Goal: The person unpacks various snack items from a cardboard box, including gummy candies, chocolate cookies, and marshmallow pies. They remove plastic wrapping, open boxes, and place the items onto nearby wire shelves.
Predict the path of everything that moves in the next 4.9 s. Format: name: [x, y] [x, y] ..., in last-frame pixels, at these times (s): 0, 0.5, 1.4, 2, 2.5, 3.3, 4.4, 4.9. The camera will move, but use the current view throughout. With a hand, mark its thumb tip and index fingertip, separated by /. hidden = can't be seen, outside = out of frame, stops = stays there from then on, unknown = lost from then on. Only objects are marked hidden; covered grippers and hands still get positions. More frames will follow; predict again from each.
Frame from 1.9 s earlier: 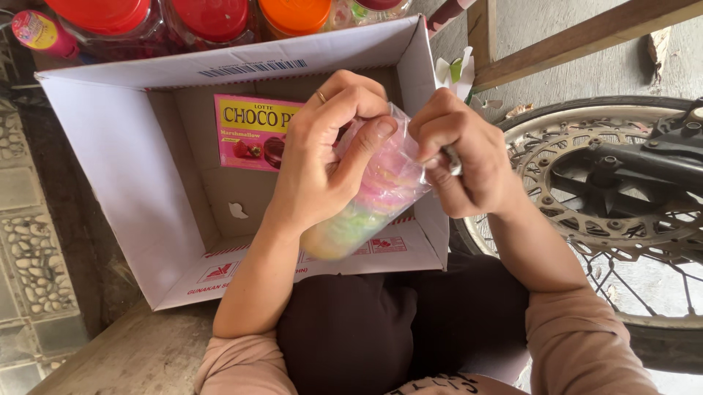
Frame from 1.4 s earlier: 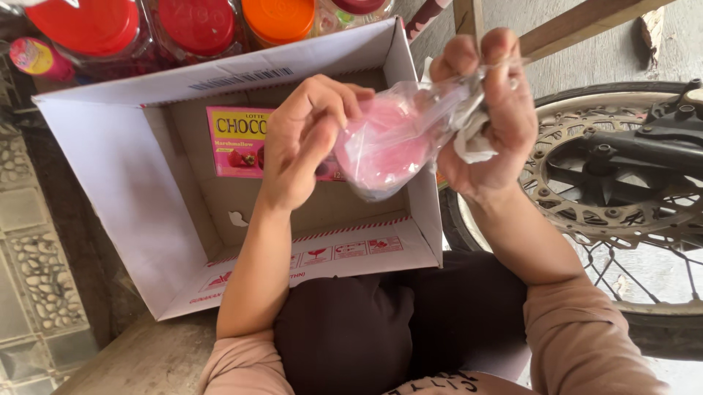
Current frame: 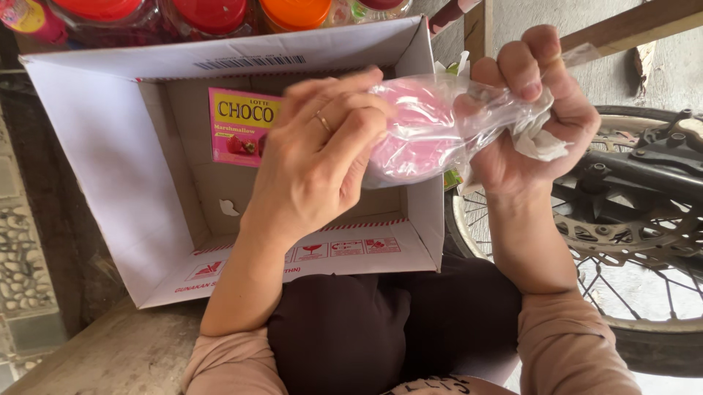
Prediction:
clear plastic bag of colorful round wafers: [412, 129] [406, 148] [366, 190] [380, 142] [389, 174] [368, 157] [377, 111] [368, 143]
crumpled white tissue: [536, 134] [552, 108] [430, 200] [438, 172] [445, 194] [399, 177] [406, 175] [440, 183]
left hand: [374, 129]/[372, 132] [373, 126]/[368, 130] [367, 154]/[374, 143] [381, 139]/[368, 134] [382, 135]/[377, 129] [364, 120]/[355, 125] [363, 114]/[353, 122] [352, 99]/[350, 101]
right hand: [550, 79]/[547, 58] [566, 71]/[587, 13] [412, 185]/[393, 171] [399, 164]/[403, 152] [403, 182]/[401, 180] [380, 174]/[383, 141] [392, 169]/[383, 139] [410, 179]/[407, 180]

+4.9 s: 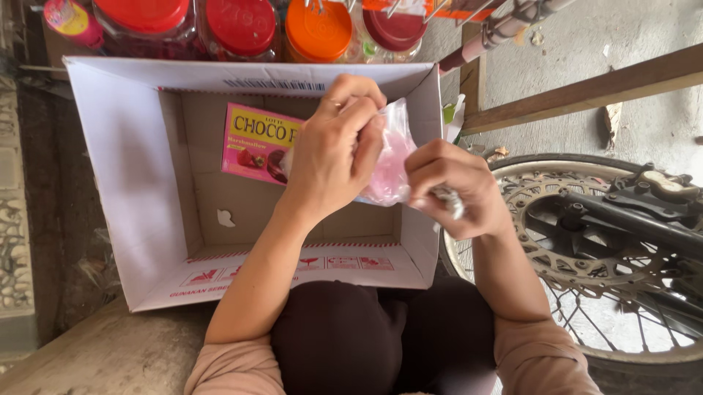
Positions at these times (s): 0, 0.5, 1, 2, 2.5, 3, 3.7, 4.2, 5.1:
clear plastic bag of colorful round wafers: [387, 159] [395, 164] [400, 155] [387, 157] [391, 138] [409, 140] [392, 137] [407, 129] [396, 154]
crumpled white tissue: [448, 202] [483, 175] [471, 184] [522, 138] [454, 178] [468, 173] [450, 172] [450, 143] [453, 151]
left hand: [379, 118]/[376, 120] [376, 119]/[351, 124] [404, 145]/[397, 149] [375, 134]/[366, 163] [413, 155]/[410, 160] [351, 102]/[354, 124] [353, 101]/[333, 106] [393, 135]/[381, 136] [388, 138]/[397, 111]
right hand: [419, 197]/[418, 196] [495, 132]/[482, 138] [471, 159]/[461, 158] [535, 96]/[535, 103] [414, 166]/[418, 157] [463, 116]/[452, 118] [446, 122]/[432, 127] [399, 146]/[432, 123] [429, 138]/[452, 104]

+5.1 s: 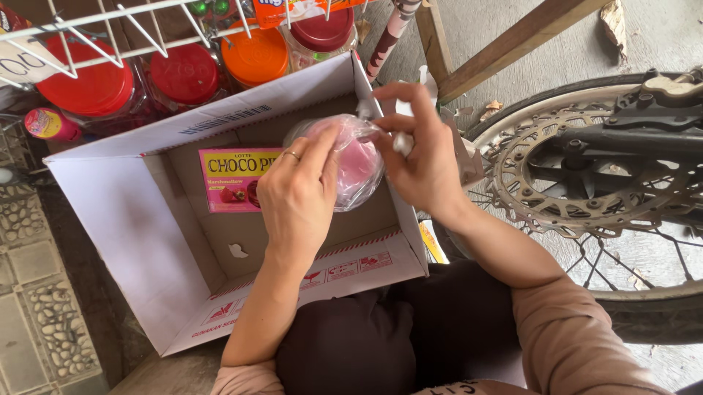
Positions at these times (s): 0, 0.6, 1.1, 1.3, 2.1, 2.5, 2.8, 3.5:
clear plastic bag of colorful round wafers: [346, 161] [355, 152] [358, 153] [356, 143] [306, 140] hidden hidden hidden
crumpled white tissue: [402, 143] [413, 154] [405, 125] [416, 125] [432, 132] hidden hidden hidden
left hand: [335, 148]/[332, 122] [327, 121]/[322, 117] [306, 128]/[317, 129] [305, 131]/[317, 135] [358, 186]/[271, 90] unknown
right hand: [377, 136]/[384, 99] [388, 124]/[398, 112] [370, 143]/[391, 103] [388, 130]/[390, 112] [398, 84]/[401, 60] unknown

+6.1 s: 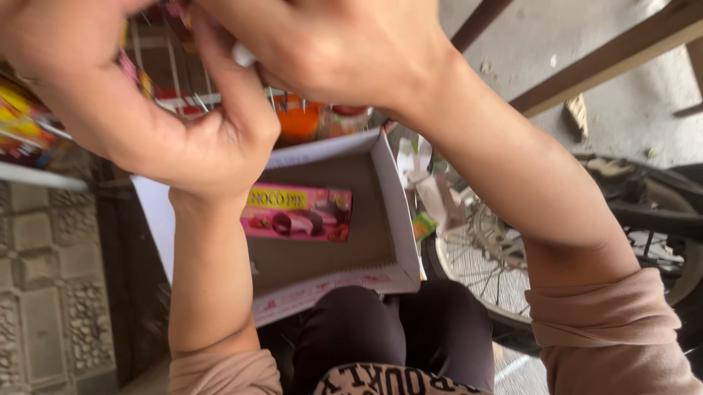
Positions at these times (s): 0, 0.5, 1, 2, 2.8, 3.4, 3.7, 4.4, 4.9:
pink Choco Pie box: [294, 213] [294, 213] [295, 215] [327, 196] [344, 198] [310, 204] [207, 219] [361, 188] [396, 210]
white and red Pop Mie cardboard box: [288, 230] [288, 230] [288, 230] [288, 230] [215, 255] [154, 274] [100, 302] [161, 305] [161, 305]
left hand: [200, 31]/outside [333, 232]/[336, 181] [330, 247]/[356, 203] [330, 248]/[296, 162] [380, 232]/[327, 178] [354, 234]/[288, 185] [299, 241]/[204, 202] [392, 238]/[375, 174] [426, 258]/[425, 203]

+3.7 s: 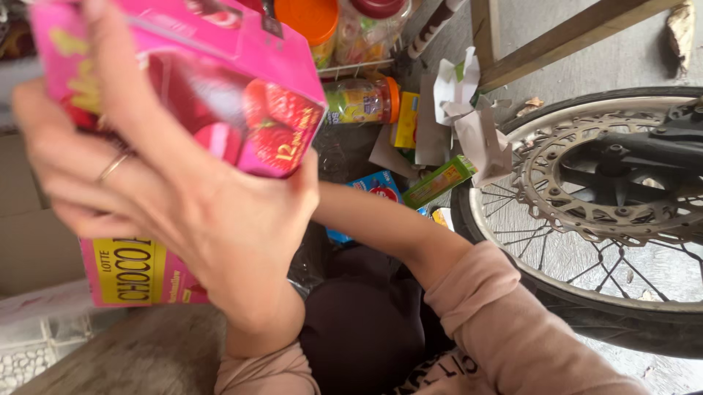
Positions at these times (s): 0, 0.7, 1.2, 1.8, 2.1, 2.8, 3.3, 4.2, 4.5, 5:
pink Choco Pie box: [187, 132] [622, 57] [645, 106] [592, 127] [576, 120] [558, 114] [567, 116] [556, 122] [548, 127] [566, 128]
white and red Pop Mie cardboard box: [44, 219] [97, 245] stops
blue Slai O'lai box: [368, 197] [368, 197] [368, 197] [368, 197] [370, 223] [359, 175] [349, 181] [309, 202] stops
left hand: [296, 156]/[125, 51] [421, 173]/[408, 69] [461, 203]/[473, 122] [395, 191]/[365, 137] [355, 219]/[338, 198] [326, 167]/[325, 155] [320, 171]/[317, 151] [350, 170]/[343, 146] [272, 177]/[245, 159] [282, 167]/[263, 135]
right hand: [301, 141]/[277, 114] [433, 118]/[470, 26] [442, 197]/[533, 97] [464, 171]/[535, 108] [471, 159]/[548, 108] [495, 148]/[597, 106] [490, 151]/[586, 101] [505, 156]/[629, 121] [509, 160]/[621, 118] [513, 154]/[628, 114]

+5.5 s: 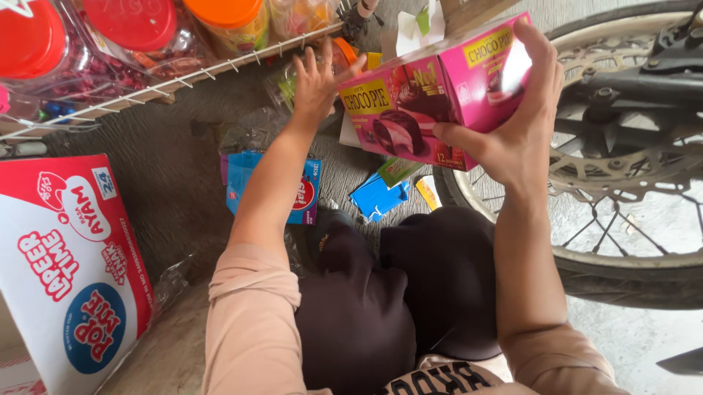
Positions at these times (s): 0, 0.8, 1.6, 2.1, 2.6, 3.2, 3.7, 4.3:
pink Choco Pie box: [434, 101] [401, 123] [336, 151] [356, 144] [356, 142] [298, 109] [326, 90] [291, 54]
clear jar with orange lid and colorful label: [313, 75] outside outside outside outside hidden hidden hidden
brown chocolate snack box: hidden hidden hidden hidden hidden [128, 94] [226, 85] [325, 116]
crumpled white tissue: hidden hidden [402, 123] [412, 117] [422, 111] hidden hidden hidden
left hand: [332, 102]/[360, 56] [97, 105]/[24, 194] outside unknown
right hand: [443, 133]/[518, 40] [413, 155]/[472, 50] [357, 187]/[389, 74] [373, 167]/[417, 63] [373, 168]/[414, 62] [289, 140]/[306, 46] [320, 106]/[320, 40] [346, 136]/[337, 42]

